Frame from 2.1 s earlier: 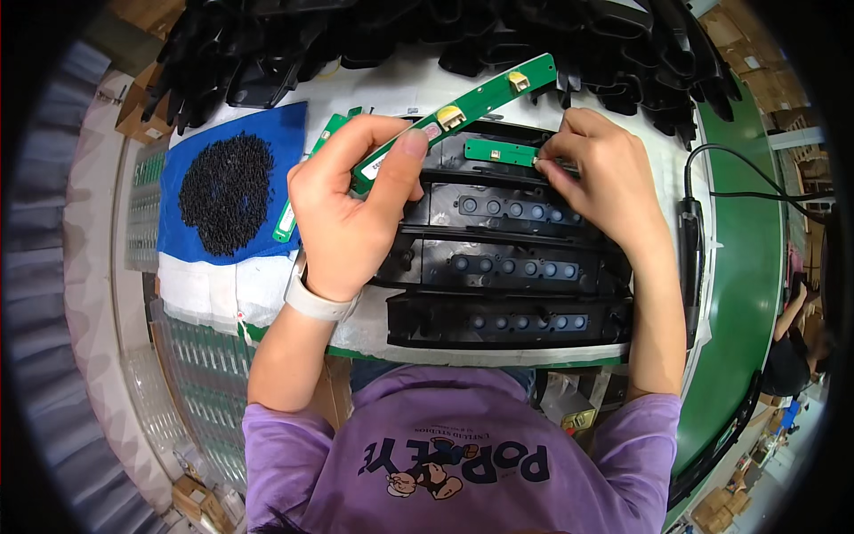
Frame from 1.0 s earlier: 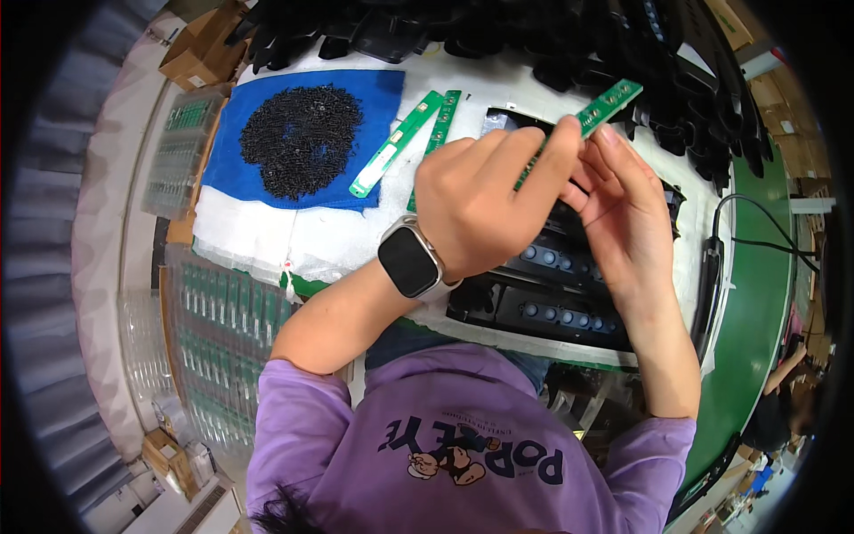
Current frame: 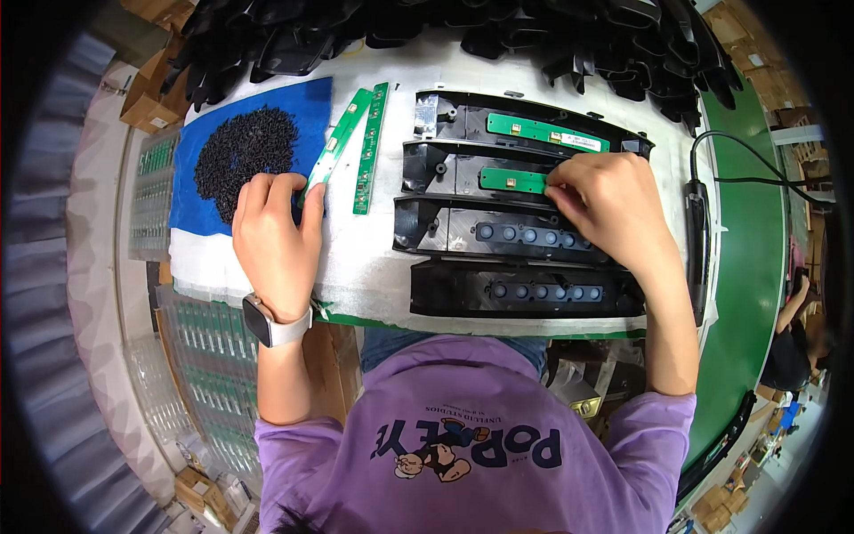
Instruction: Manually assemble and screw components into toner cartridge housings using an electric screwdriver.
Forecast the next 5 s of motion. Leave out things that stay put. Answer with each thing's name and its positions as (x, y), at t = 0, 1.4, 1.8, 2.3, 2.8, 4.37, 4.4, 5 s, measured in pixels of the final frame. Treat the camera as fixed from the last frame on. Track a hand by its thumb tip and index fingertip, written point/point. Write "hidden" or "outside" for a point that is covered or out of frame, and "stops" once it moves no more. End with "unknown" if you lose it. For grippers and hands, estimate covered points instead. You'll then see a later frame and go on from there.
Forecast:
green circuit board strip: (338, 142) (647, 179) (532, 239) (531, 230) stops
green circuit board strip: (371, 148) (371, 148) (373, 145) (377, 148) (476, 290) (526, 288) (527, 289) (537, 282)
left hand: (314, 189)/(299, 188) (405, 184)/(369, 162) (358, 175)/(347, 172) (358, 185)/(351, 171) (439, 294)/(471, 280) (478, 309)/(488, 273) (478, 310)/(488, 273) (499, 314)/(519, 289)
right hand: (564, 189)/(567, 184) (628, 215)/(619, 193) (557, 247)/(565, 248) (562, 236)/(573, 242) (542, 283)/(544, 263) (570, 302)/(579, 304) (569, 302)/(578, 304) (559, 291)/(578, 297)

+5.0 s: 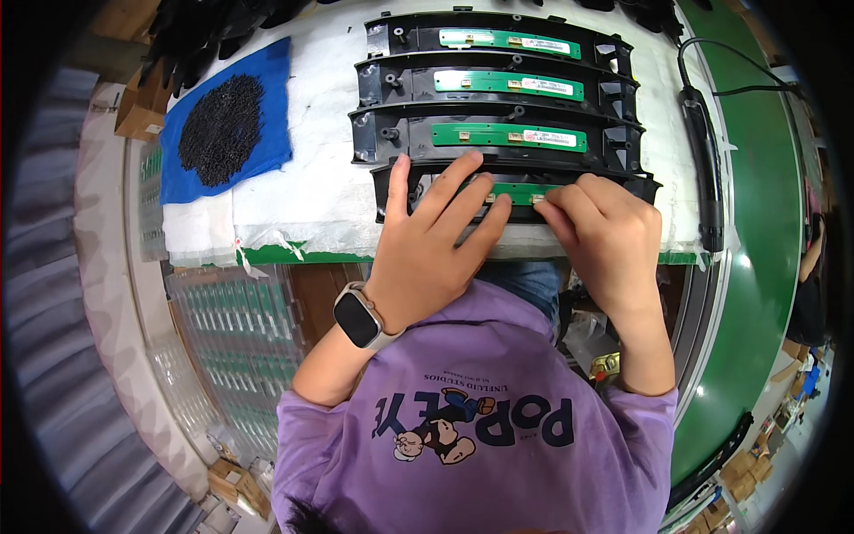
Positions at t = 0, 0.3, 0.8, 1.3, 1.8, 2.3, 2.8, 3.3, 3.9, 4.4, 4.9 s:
black electric screwdriver: (703, 164) (703, 164) (703, 164) (703, 164) (703, 164) (703, 164) (703, 164) (703, 164) (703, 164) (724, 172) hidden
left hand: (485, 238)/(501, 205) (480, 235)/(501, 208) (480, 232)/(510, 205) (257, 121)/(250, 110) (188, 196)/(185, 187) (188, 170)/(178, 168) (178, 149)/(171, 146) (207, 139)/(203, 134) (212, 117)/(210, 113) (331, 69)/(363, 70) outside/(519, 8)
right hand: (549, 206)/(572, 210) (571, 205)/(580, 195) (586, 204)/(594, 196) (620, 211)/(630, 209) (593, 210)/(601, 208) (556, 220)/(564, 216) (539, 218)/(548, 213) (534, 249)/(540, 243) (691, 163)/(693, 164) (723, 147)/(718, 139) unknown

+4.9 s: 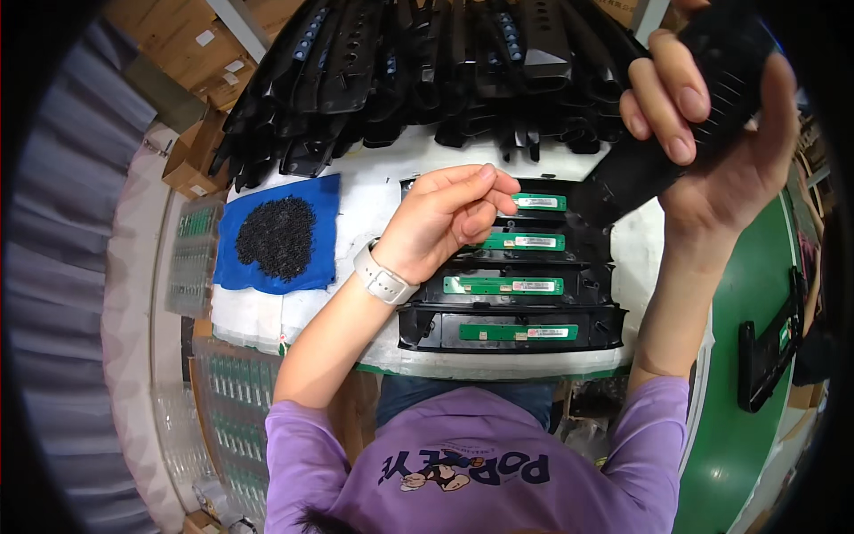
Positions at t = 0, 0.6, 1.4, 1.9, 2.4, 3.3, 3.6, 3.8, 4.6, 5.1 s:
black electric screwdriver: (687, 113) (612, 177) (612, 185) (610, 178) (614, 141) (625, 149) (631, 154) (625, 157) (610, 136) (606, 111)
left hand: (488, 173)/(511, 186) (487, 210)/(512, 222) (487, 214)/(509, 216) (490, 213)/(508, 230) (499, 229)/(506, 237) (493, 207)/(504, 212) (493, 214)/(506, 215) (494, 218)/(508, 216) (498, 237)/(494, 231) (495, 203)/(495, 204)

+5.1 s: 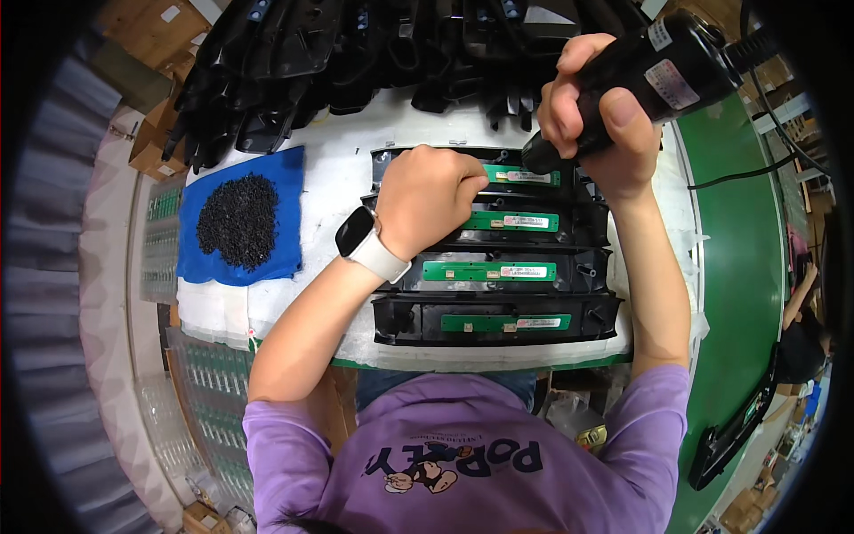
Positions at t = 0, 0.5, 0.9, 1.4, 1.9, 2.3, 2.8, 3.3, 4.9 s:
black electric screwdriver: (634, 87) (623, 87) (580, 64) (645, 109) (640, 118) (629, 92) (554, 42) (541, 39) hidden
left hand: (481, 177)/(480, 178) (481, 183)/(477, 186) (478, 184)/(477, 186) (470, 156)/(477, 158) (482, 180)/(493, 183) (458, 157)/(476, 172) (389, 145)/(383, 123) (400, 125)/(421, 120) (453, 157)/(459, 151)
right hand: (622, 104)/(559, 60) (608, 85)/(559, 56) (542, 42)/(522, 45) (782, 122)/(684, 29) (770, 123)/(678, 35) (732, 59)/(653, 11) (547, 29)/(492, 27) (499, 38)/(483, 43) unknown

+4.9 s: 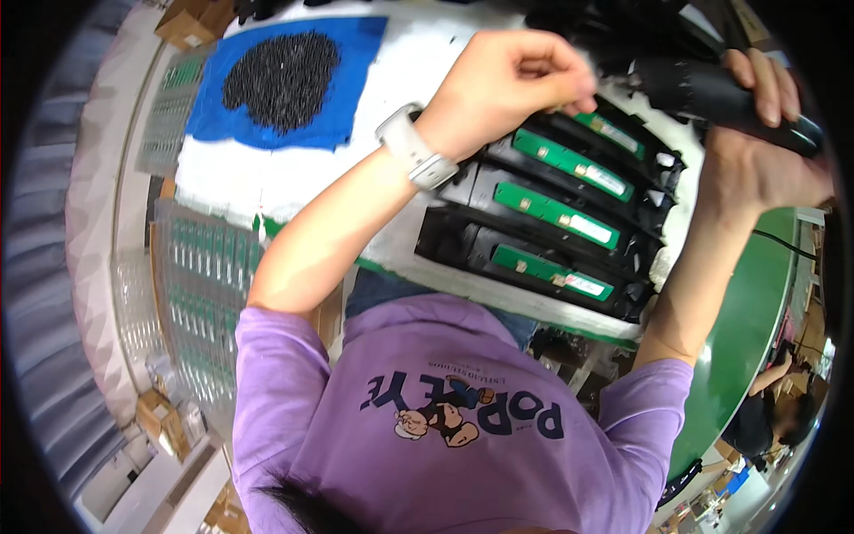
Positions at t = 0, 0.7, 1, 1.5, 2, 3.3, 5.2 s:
black electric screwdriver: hidden (686, 16) (688, 13) (667, 1) (702, 23) (768, 137) (780, 178)
left hand: (591, 88)/(591, 86) (289, 78)/(269, 83) (282, 64)/(271, 72) (351, 62)/(349, 63) (515, 54)/(522, 72) (590, 115)/(594, 106) (548, 95)/(555, 84)

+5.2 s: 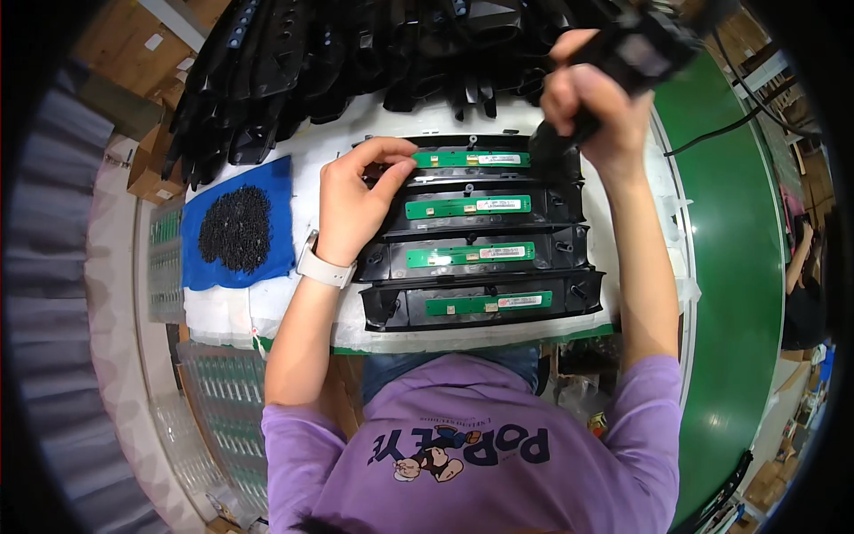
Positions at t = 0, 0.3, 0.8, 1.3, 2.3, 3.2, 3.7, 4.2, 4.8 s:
black electric screwdriver: (614, 80) (632, 130) (607, 134) (585, 118) (539, 129) (595, 156) (581, 90) (571, 93) (524, 80)
left hand: (408, 165)/(411, 151) (459, 206)/(470, 197) (463, 220)/(465, 194) (447, 235)/(447, 211) (449, 224)/(446, 211) (232, 201)/(239, 204) (370, 149)/(389, 148) (426, 178)/(440, 177) (401, 191)/(404, 176)
right hand: (587, 63)/(561, 52) (725, 117)/(663, 55) (685, 95)/(617, 50) (544, 129)/(522, 95) (522, 144)/(500, 96) (623, 151)/(575, 83) (713, 54)/outside (704, 73)/(594, 2) (586, 30)/(482, 15)

